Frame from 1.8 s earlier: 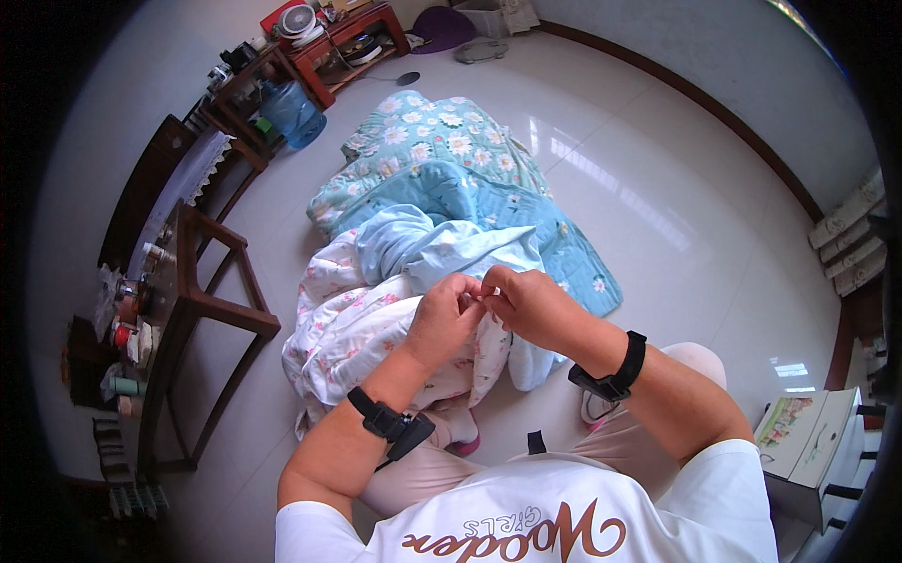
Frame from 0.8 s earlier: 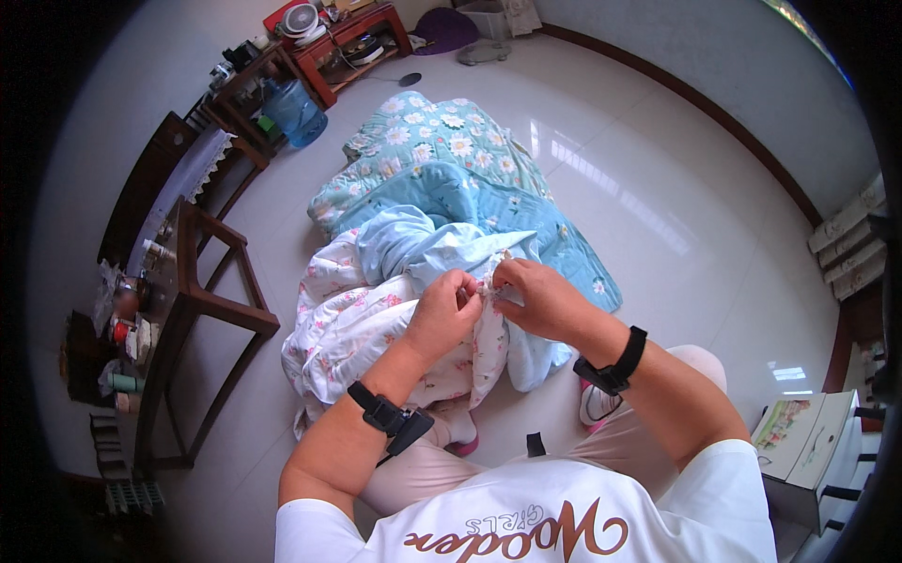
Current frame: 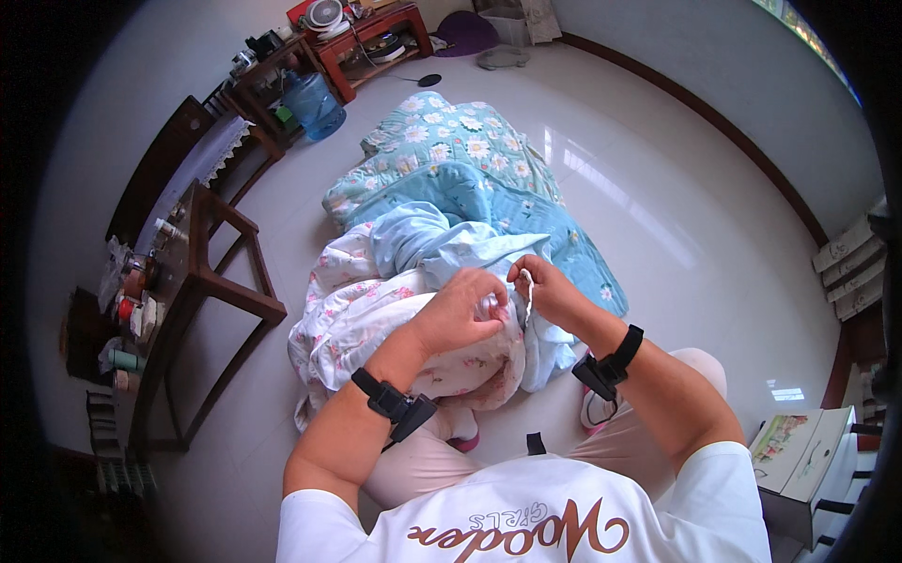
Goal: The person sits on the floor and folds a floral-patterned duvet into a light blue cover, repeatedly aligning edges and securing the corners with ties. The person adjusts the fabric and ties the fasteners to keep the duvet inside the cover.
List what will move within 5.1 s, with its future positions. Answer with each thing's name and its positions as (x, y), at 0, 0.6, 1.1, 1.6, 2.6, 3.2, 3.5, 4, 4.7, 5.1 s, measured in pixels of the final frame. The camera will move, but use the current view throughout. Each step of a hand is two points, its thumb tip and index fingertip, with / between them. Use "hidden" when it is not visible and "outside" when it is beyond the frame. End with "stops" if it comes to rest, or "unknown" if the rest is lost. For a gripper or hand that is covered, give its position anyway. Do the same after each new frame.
light blue and pink floral duvet cover: (426, 289) (432, 299) (416, 320) (417, 312) (397, 317) (410, 308) (406, 294) (381, 315) (414, 315) (404, 323)
left hand: (494, 319)/(503, 300) (328, 308)/(317, 299) (305, 432)/(299, 429) (337, 345)/(334, 312) (267, 350)/(267, 344) (392, 357)/(401, 299) (407, 332)/(412, 321) (264, 369)/(264, 359) (388, 357)/(409, 328) (362, 298)/(384, 283)
right hand: (516, 284)/(508, 284) (556, 234)/(551, 232) (558, 294)/(550, 292) (472, 343)/(488, 331) (576, 221)/(569, 229) (465, 295)/(470, 254) (470, 279)/(466, 269) (549, 188)/(549, 190) (455, 353)/(459, 334) (480, 250)/(477, 250)

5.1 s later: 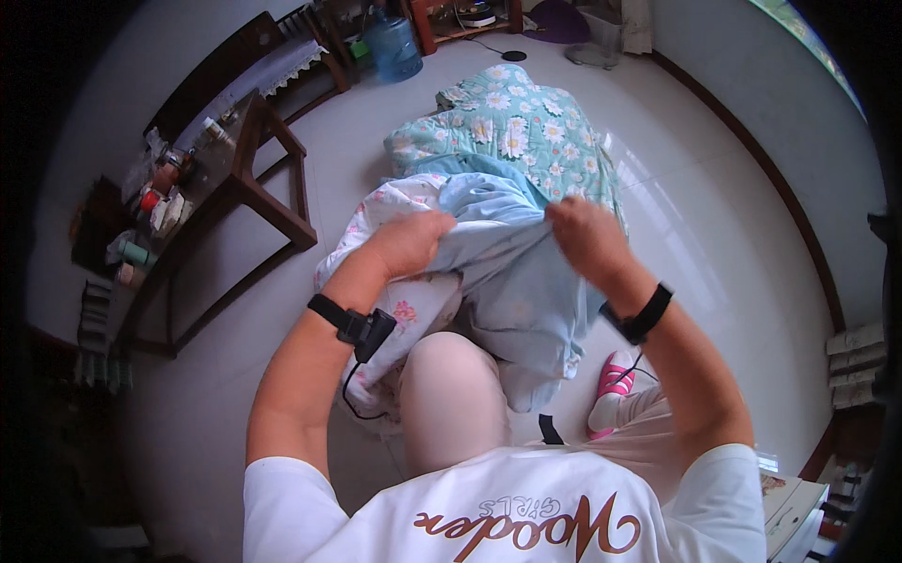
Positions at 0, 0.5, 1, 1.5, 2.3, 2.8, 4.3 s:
light blue and pink floral duvet cover: (462, 274) (471, 213) (457, 261) (460, 253) (485, 261) (471, 261) (521, 251)
left hand: (425, 238)/(450, 229) (257, 156)/(267, 143) (309, 296)/(310, 293) (487, 262)/(491, 234) (447, 212)/(443, 202) (361, 249)/(364, 244) (558, 228)/(561, 221)
right hand: (560, 225)/(556, 224) (733, 166)/(732, 169) (672, 267)/(665, 261) (513, 250)/(511, 246) (597, 206)/(597, 207) (565, 237)/(560, 201) (684, 192)/(663, 193)

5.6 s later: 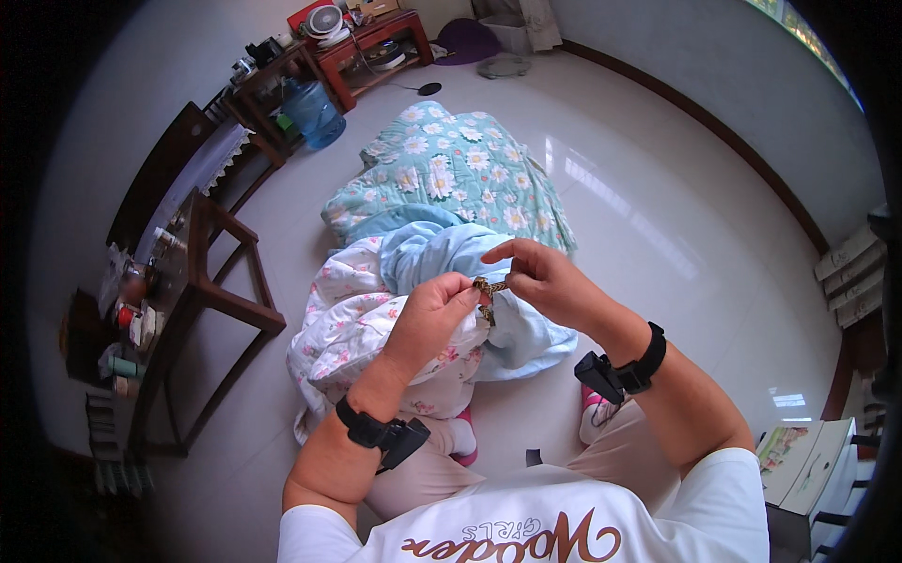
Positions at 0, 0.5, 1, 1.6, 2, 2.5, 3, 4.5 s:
light blue and pink floral duvet cover: (430, 310) (431, 313) (433, 313) (446, 305) (421, 319) (407, 306) (361, 288) (401, 331)
left hand: (478, 293)/(488, 298) (481, 294)/(487, 305) (443, 286)/(450, 297) (320, 263)/(329, 267) (385, 378)/(390, 377) (410, 308)/(413, 302) (193, 315)/(184, 320) (288, 408)/(268, 408)
right hand: (504, 278)/(486, 264) (545, 241)/(525, 221) (647, 187)/(639, 170) (685, 222)/(686, 213) (472, 297)/(473, 274) (494, 262)/(493, 264) (578, 129)/(579, 137) (567, 195)/(571, 194)

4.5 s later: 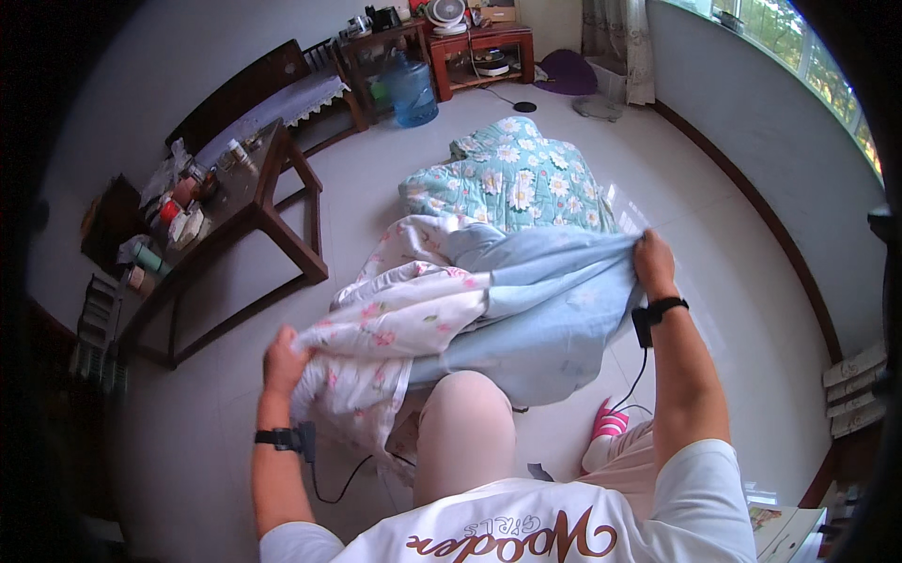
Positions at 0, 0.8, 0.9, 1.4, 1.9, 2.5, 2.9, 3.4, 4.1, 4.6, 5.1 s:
light blue and pink floral duvet cover: (465, 310) (467, 324) (467, 324) (463, 283) (476, 342) (488, 339) (490, 340) (479, 328) (497, 335) (537, 341) (524, 336)
left hand: (322, 348)/(301, 341) (462, 333)/(465, 296) (466, 331)/(464, 305) (286, 278)/(277, 275) (284, 339)/(272, 324) (424, 316)/(435, 307) (370, 277)/(376, 273) (348, 257)/(352, 250) (371, 272)/(393, 267) (463, 222)/(475, 212) (571, 298)/(568, 288)
right hand: (639, 241)/(642, 241) (498, 318)/(494, 293) (500, 310)/(501, 300) (630, 189)/(629, 188) (665, 309)/(669, 309) (546, 338)/(533, 326) (634, 285)/(628, 284) (637, 286)/(625, 279) (515, 310)/(508, 292) (573, 313)/(561, 310) (583, 295)/(575, 296)

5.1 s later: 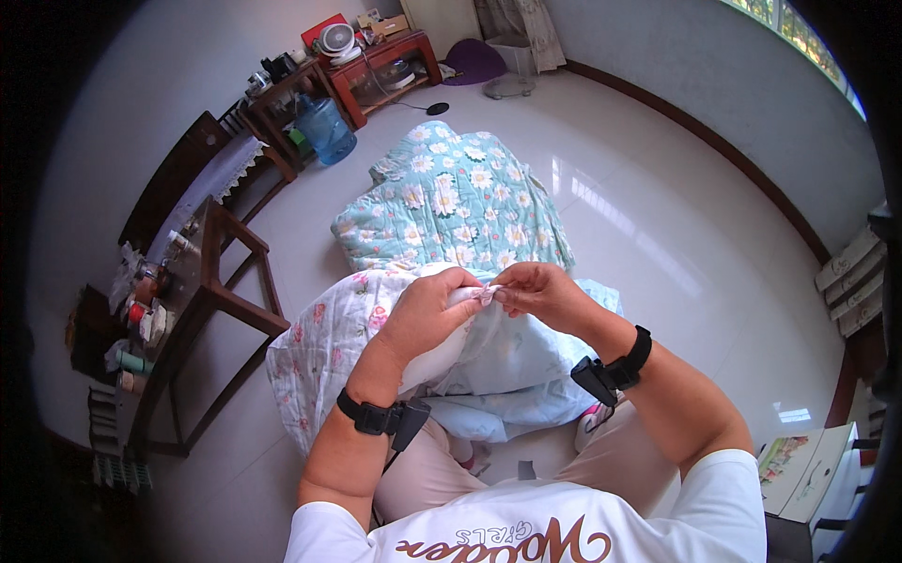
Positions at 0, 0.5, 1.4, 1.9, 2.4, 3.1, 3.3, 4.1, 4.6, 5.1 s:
light blue and pink floral duvet cover: (444, 352) (440, 343) (446, 344) (448, 345) (447, 349) (405, 335) (379, 342) (396, 363) (373, 342) (412, 368)
left hand: (479, 302)/(476, 291) (472, 294)/(469, 284) (478, 303)/(469, 286) (473, 296)/(465, 283) (442, 279)/(439, 275) (239, 263)/(234, 266) (164, 354)/(162, 353) (353, 374)/(357, 351) (202, 337)/(204, 333) (260, 398)/(248, 373)
right hand: (494, 293)/(489, 296) (500, 281)/(499, 280) (502, 257)/(507, 260) (496, 275)/(485, 257) (506, 279)/(509, 276) (524, 254)/(525, 250) (549, 247)/(549, 244) (431, 353)/(426, 348) (596, 184)/(595, 184) (624, 276)/(615, 269)

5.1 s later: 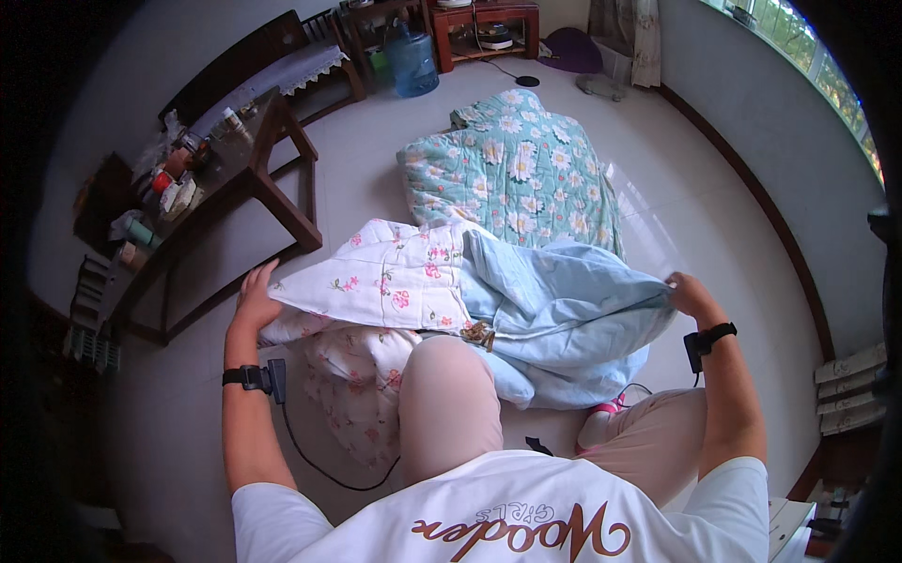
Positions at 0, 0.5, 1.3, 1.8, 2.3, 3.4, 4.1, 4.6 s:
light blue and pink floral duvet cover: (465, 310) (467, 313) (509, 292) (517, 291) (513, 297) (518, 295) (509, 297) (496, 287)
left hand: (281, 297)/(276, 267) (492, 255)/(508, 234) (571, 258)/(568, 256) (568, 241)/(567, 239) (563, 236)/(569, 238) (569, 248)/(574, 244) (564, 243)/(569, 236) (339, 152)/(339, 146)
right hand: (675, 293)/(668, 284) (473, 342)/(476, 324) (601, 243)/(581, 235) (590, 248)/(590, 246) (604, 235)/(598, 237) (591, 248)/(592, 244) (580, 260)/(572, 236) (687, 257)/(681, 248)

